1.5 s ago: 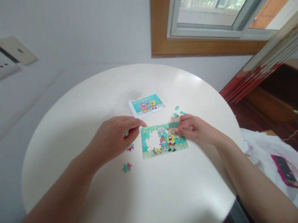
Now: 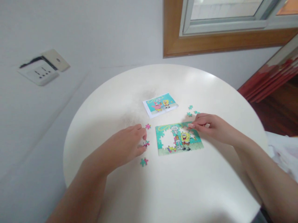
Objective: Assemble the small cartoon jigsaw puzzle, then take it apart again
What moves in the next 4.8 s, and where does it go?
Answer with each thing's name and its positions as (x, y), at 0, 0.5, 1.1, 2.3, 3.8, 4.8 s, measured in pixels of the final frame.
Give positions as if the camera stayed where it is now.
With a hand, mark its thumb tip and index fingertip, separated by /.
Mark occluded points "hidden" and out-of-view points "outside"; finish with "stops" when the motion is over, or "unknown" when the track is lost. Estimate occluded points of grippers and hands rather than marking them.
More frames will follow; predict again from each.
pink and dark teal jigsaw piece: (146, 144) (146, 144) (146, 144) (156, 138) (150, 141) (176, 138)
left hand: (143, 146)/(144, 144) (148, 142)/(150, 142) (149, 142)/(150, 141) (149, 140)/(150, 141) (147, 139)/(147, 141) (168, 133)/(168, 134)
right hand: (191, 127)/(199, 136) (190, 128)/(200, 136) (190, 129)/(199, 138) (190, 129)/(199, 138) (156, 143)/(153, 139) (183, 140)/(177, 141)

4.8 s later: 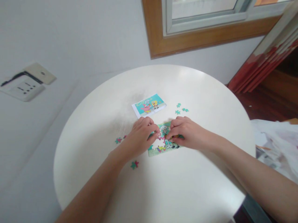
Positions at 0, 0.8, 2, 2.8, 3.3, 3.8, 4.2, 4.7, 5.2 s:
pink and turquoise jigsaw piece: hidden hidden hidden (127, 143) (127, 143) (127, 143) (128, 142) (129, 140) (131, 137)
left hand: (157, 134)/(158, 135) (158, 139)/(158, 134) (153, 130)/(153, 128) (131, 130)/(135, 129) (119, 139)/(122, 139) (122, 145)/(127, 141) (124, 145)/(127, 142) (130, 144)/(130, 144) (134, 142)/(130, 143)
right hand: (172, 139)/(167, 141) (173, 139)/(167, 141) (171, 137)/(163, 139) (176, 125)/(168, 126) (178, 123)/(171, 124) stops

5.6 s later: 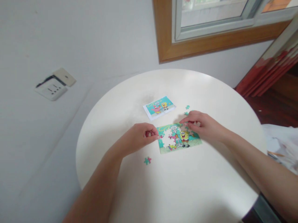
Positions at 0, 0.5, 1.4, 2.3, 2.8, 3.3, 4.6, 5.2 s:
pink and turquoise jigsaw piece: (160, 137) (167, 139) (171, 138) stops
left hand: (157, 137)/(155, 139) (167, 139)/(165, 142) (170, 139)/(167, 144) (170, 140)/(170, 142) (167, 138)/(166, 137) (161, 140)/(165, 139) (162, 143)/(169, 143) (162, 143)/(170, 144)
right hand: (189, 125)/(180, 124) (187, 126)/(179, 126) (178, 136)/(174, 138) (181, 137)/(176, 139) (181, 136)/(176, 138) (186, 133)/(180, 135) (184, 143)/(176, 146) (186, 138)/(176, 139)

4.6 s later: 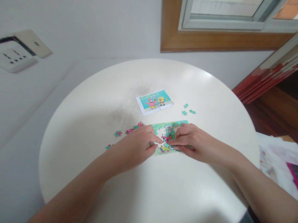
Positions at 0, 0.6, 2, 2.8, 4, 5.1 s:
right hand: (178, 147)/(169, 149) (182, 142)/(171, 141) (180, 146)/(170, 148) (179, 146)/(171, 148) (173, 147)/(163, 143) (175, 146)/(165, 143)

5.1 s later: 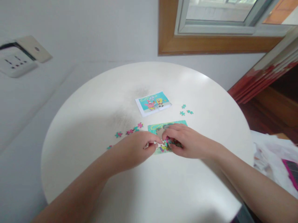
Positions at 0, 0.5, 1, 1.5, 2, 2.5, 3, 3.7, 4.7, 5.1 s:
pink and turquoise jigsaw piece: (163, 142) (163, 141) (164, 140) (164, 139) (160, 134) stops
left hand: (155, 144)/(161, 147) (160, 145)/(158, 152) (162, 142)/(158, 151) (163, 142)/(157, 149) (157, 134)/(154, 137) (157, 134)/(154, 137) (155, 134)/(152, 138) (155, 139)/(156, 134) stops
right hand: (174, 145)/(164, 142) (174, 145)/(164, 142) (174, 145)/(164, 142) (173, 144)/(165, 141) (175, 137)/(165, 132) (174, 140)/(164, 139) (174, 140)/(163, 139) (175, 140)/(163, 139) (174, 140)/(163, 141) (174, 141)/(165, 141)

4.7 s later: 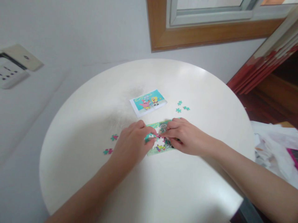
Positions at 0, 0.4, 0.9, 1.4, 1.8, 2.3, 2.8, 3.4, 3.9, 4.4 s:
left hand: (152, 138)/(154, 136) (151, 138)/(153, 134) (152, 138)/(153, 135) (152, 138)/(154, 135) (151, 133)/(152, 131) (153, 133)/(152, 133) (152, 133)/(152, 133) (153, 134)/(153, 133) (153, 132)/(151, 129) (155, 134)/(151, 130)
right hand: (170, 139)/(160, 140) (170, 140)/(161, 141) (170, 139)/(160, 140) (168, 142)/(161, 143) (169, 142)/(160, 142) (169, 143)/(159, 143) (169, 143)/(160, 144) (171, 134)/(162, 134) (175, 134)/(165, 138) (175, 135)/(163, 140)

